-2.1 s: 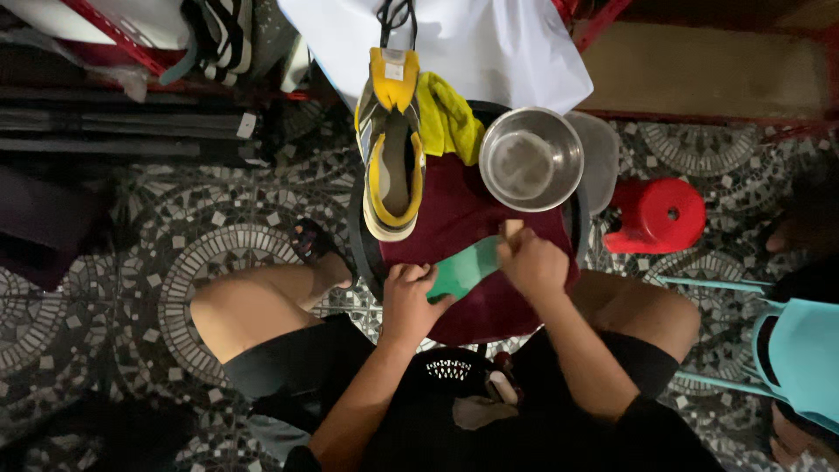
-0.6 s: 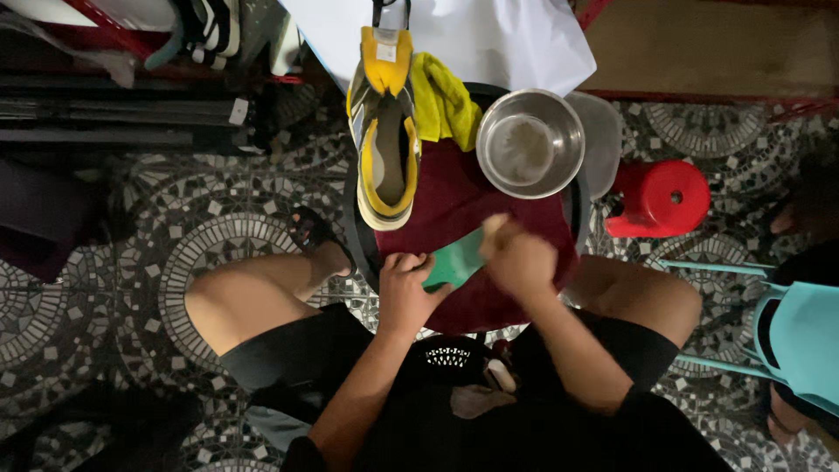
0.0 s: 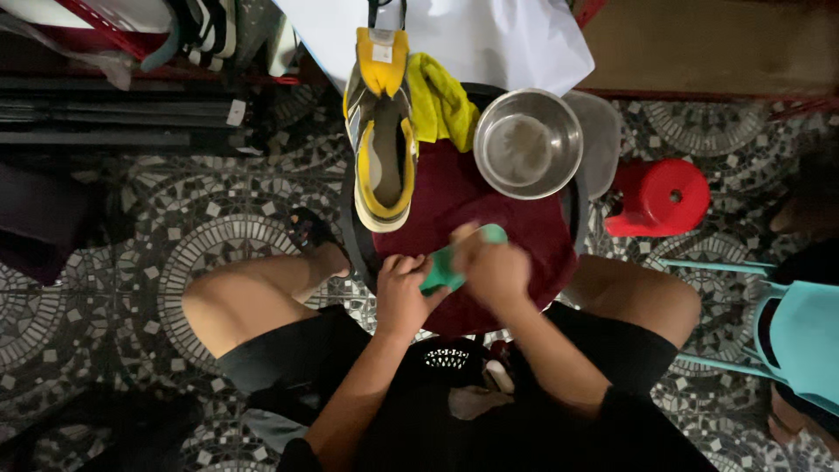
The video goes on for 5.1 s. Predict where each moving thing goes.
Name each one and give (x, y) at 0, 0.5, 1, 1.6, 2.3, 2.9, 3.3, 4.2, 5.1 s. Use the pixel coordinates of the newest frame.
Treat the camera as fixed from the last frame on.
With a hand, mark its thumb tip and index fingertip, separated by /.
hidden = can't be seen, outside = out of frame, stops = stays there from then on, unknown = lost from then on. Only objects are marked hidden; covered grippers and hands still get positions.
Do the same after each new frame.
green shoe insole: (446, 266) (450, 265) (448, 264) (445, 263) (456, 264) (511, 248) (492, 246) (469, 263) (469, 258)
wooden scrub brush: (467, 245) (506, 229) (485, 251) (457, 263) (613, 227) (625, 232) (603, 255) (545, 231) (550, 130)
left hand: (445, 291)/(433, 261) (449, 292)/(433, 259) (448, 293)/(432, 259) (450, 291)/(432, 260) (465, 253)/(454, 246) (494, 256)/(494, 257) (477, 262)/(478, 256) (410, 286)/(417, 286) (434, 301)/(420, 258)
right hand: (463, 255)/(487, 257) (487, 242)/(505, 251) (479, 258)/(494, 255) (454, 269)/(472, 266) (637, 230)/(604, 235) (649, 234)/(615, 239) (627, 246)/(590, 239) (555, 227)/(550, 224) (531, 145)/(554, 139)

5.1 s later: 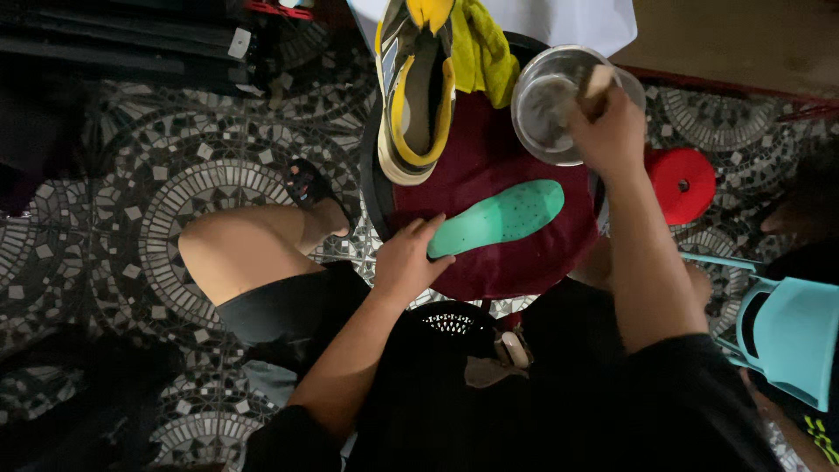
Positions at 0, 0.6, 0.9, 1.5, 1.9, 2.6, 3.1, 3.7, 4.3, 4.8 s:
green shoe insole: (496, 219) (488, 221) (486, 221) (489, 216) (483, 216) (492, 210) (493, 212) (490, 214) (479, 226) (478, 227)
wooden scrub brush: (594, 92) (557, 104) (547, 106) (582, 106) (492, 211) (475, 224) (481, 225) (496, 223) (517, 206) (516, 214)
left hand: (455, 261)/(443, 216) (450, 264)/(432, 216) (454, 263)/(434, 228) (457, 254)/(444, 225) (458, 252)/(446, 223) (459, 255)/(443, 225) (461, 255)/(443, 225) (464, 257)/(459, 209) (474, 252)/(466, 237) (474, 252)/(465, 243)
right hand: (572, 106)/(596, 103) (549, 122)/(565, 98) (548, 114)/(557, 97) (567, 128)/(589, 126) (480, 231)/(494, 212) (475, 237)/(488, 223) (482, 236)/(497, 223) (485, 237)/(510, 227) (504, 226)/(529, 206) (506, 235)/(526, 227)

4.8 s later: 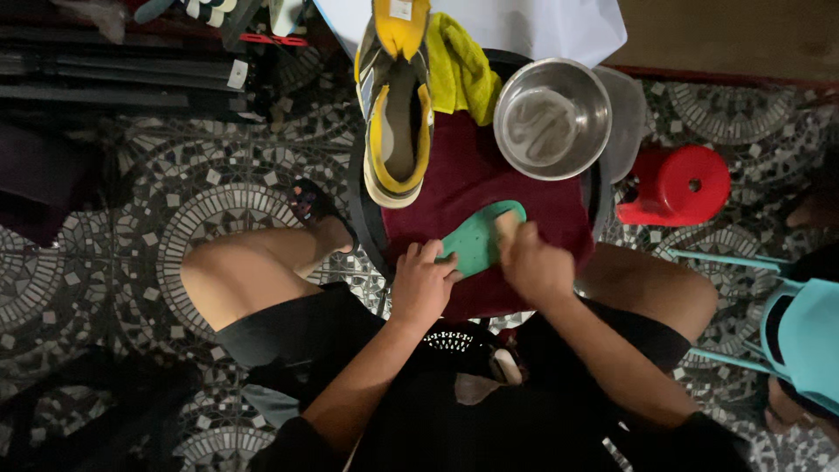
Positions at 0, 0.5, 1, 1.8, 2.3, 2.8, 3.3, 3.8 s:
wooden scrub brush: (507, 231) (484, 255) (455, 246) (484, 240) (525, 220) (512, 210) (498, 214) (463, 267)
left hand: (465, 272)/(456, 263) (466, 274)/(454, 266) (453, 276)/(437, 270) (454, 281)/(438, 271) (460, 277)/(435, 258) stops
right hand: (499, 253)/(519, 243) (486, 272)/(506, 248) (474, 265)/(481, 233) (494, 258)/(511, 230) (513, 249)/(535, 228) (501, 235)/(522, 214) (494, 239)/(516, 213) (483, 275)/(494, 248)

